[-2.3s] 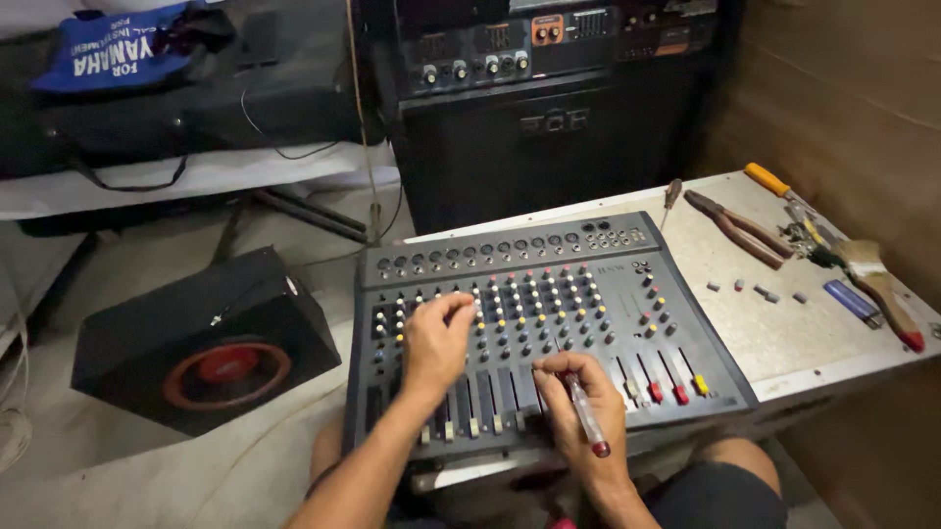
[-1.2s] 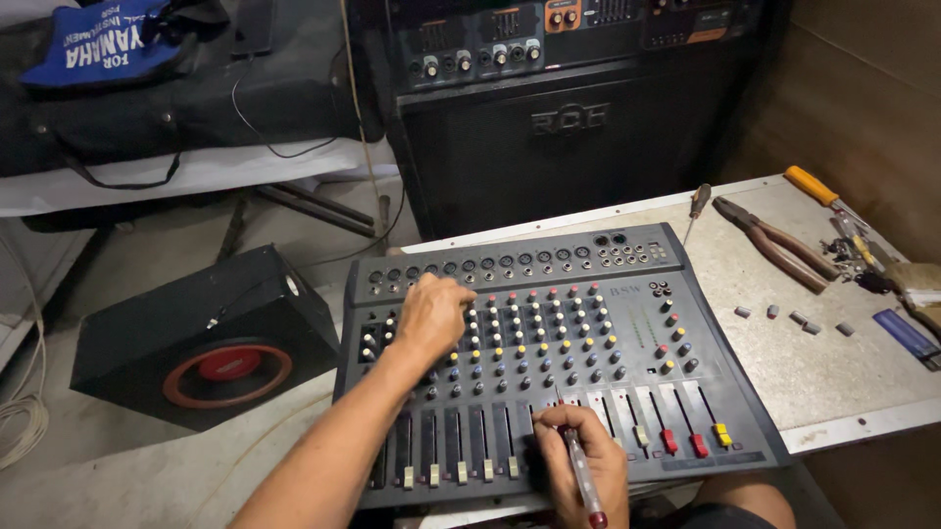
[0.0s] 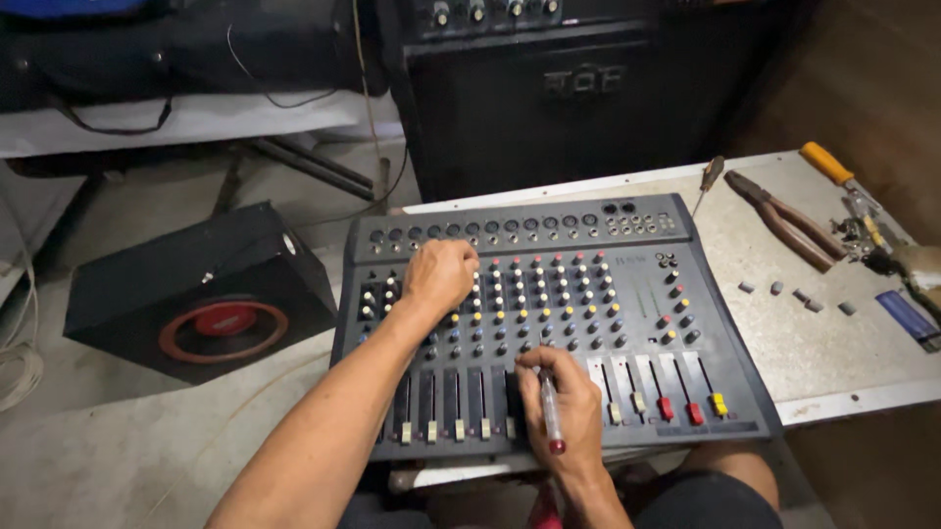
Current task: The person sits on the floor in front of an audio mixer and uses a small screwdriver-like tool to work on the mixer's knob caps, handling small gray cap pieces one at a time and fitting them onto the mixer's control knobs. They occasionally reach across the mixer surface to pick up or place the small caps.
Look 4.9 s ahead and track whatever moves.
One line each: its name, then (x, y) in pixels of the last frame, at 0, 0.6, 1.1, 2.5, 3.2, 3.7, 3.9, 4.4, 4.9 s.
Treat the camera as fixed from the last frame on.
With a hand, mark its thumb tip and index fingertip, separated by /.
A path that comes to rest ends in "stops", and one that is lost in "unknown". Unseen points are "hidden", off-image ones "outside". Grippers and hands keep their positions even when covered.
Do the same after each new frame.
clear screwdriver with red cap: (551, 410) (548, 414) (553, 411) (551, 408) (717, 410) (734, 389) (727, 380) (712, 376) (719, 379)
left hand: (475, 262)/(475, 262) (473, 258)/(472, 258) (477, 256)/(476, 256) (479, 254)/(479, 255) (465, 256)/(459, 257) (609, 292)/(601, 266) (681, 302)/(685, 280) (725, 284)/(729, 278) (764, 288)/(767, 278)
right hand: (526, 369)/(530, 358) (523, 371)/(527, 363) (527, 367)/(530, 362) (529, 367)/(530, 359) (716, 357)/(720, 348) (742, 349)/(745, 344) (738, 347)/(747, 341) (726, 344)/(740, 338) (726, 349)/(742, 342)

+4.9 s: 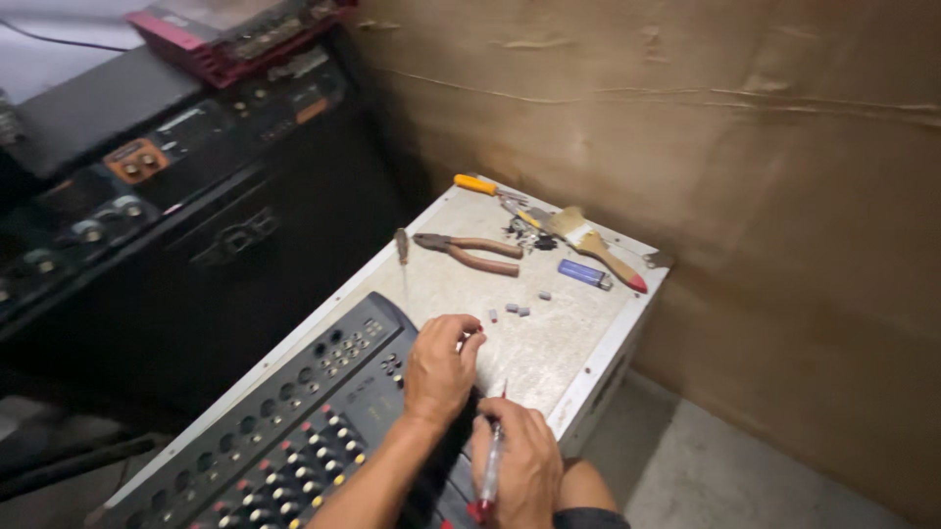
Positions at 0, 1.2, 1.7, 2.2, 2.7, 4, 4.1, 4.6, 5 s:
clear screwdriver with red cap: (491, 460) outside outside outside outside outside outside outside outside
gray knob cap with red top: (472, 332) outside outside outside outside outside stops
left hand: (478, 336)/(473, 326) outside outside outside outside outside outside stops
right hand: (480, 423)/(485, 408) outside outside outside outside outside outside outside outside

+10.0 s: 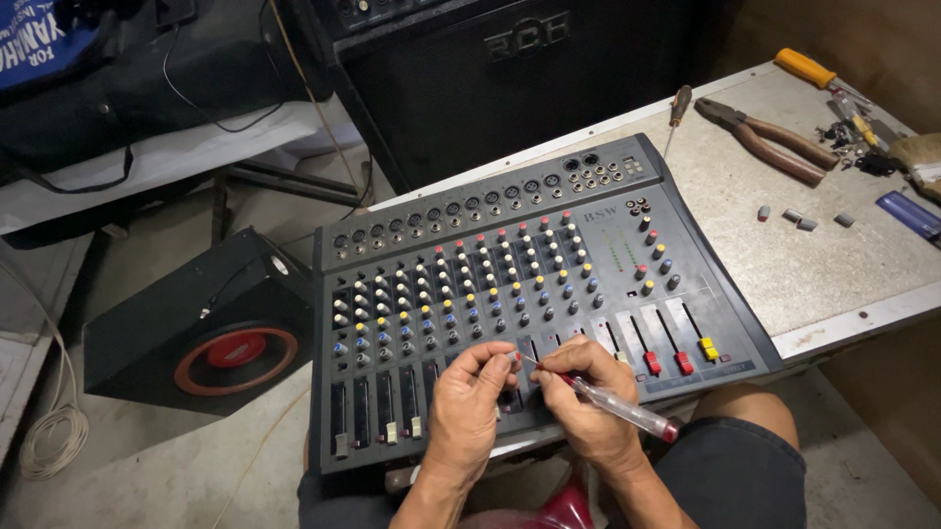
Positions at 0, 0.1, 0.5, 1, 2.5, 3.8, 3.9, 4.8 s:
clear screwdriver with red cap: (619, 406) (619, 406) (626, 403) (587, 412) (555, 408) (546, 416) (545, 417) (554, 410)
right hand: (544, 374)/(550, 368) (544, 373)/(549, 367) (546, 373)/(554, 369) (531, 366)/(536, 350) (526, 364)/(529, 341) (516, 378)/(526, 356) (517, 379)/(524, 355) (515, 369)/(523, 350)

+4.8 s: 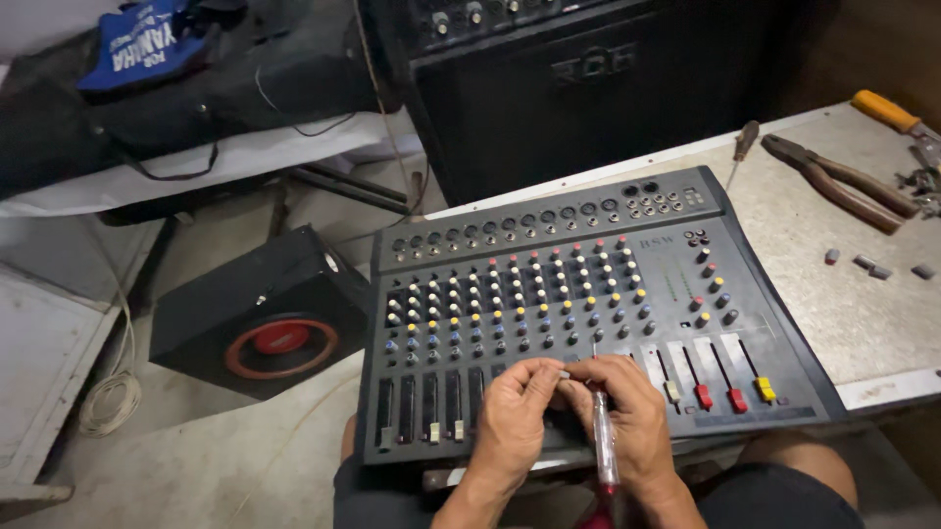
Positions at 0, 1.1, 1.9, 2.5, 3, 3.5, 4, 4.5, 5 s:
clear screwdriver with red cap: (603, 433) outside outside outside outside outside outside outside outside
gray knob cap with red top: (563, 375) hidden hidden hidden hidden hidden outside outside outside
left hand: (552, 369)/(564, 370) (449, 501)/(457, 483) outside outside outside outside outside outside outside
right hand: (566, 388)/(575, 369) (447, 520)/(442, 500) outside outside outside outside/(389, 508) outside outside outside

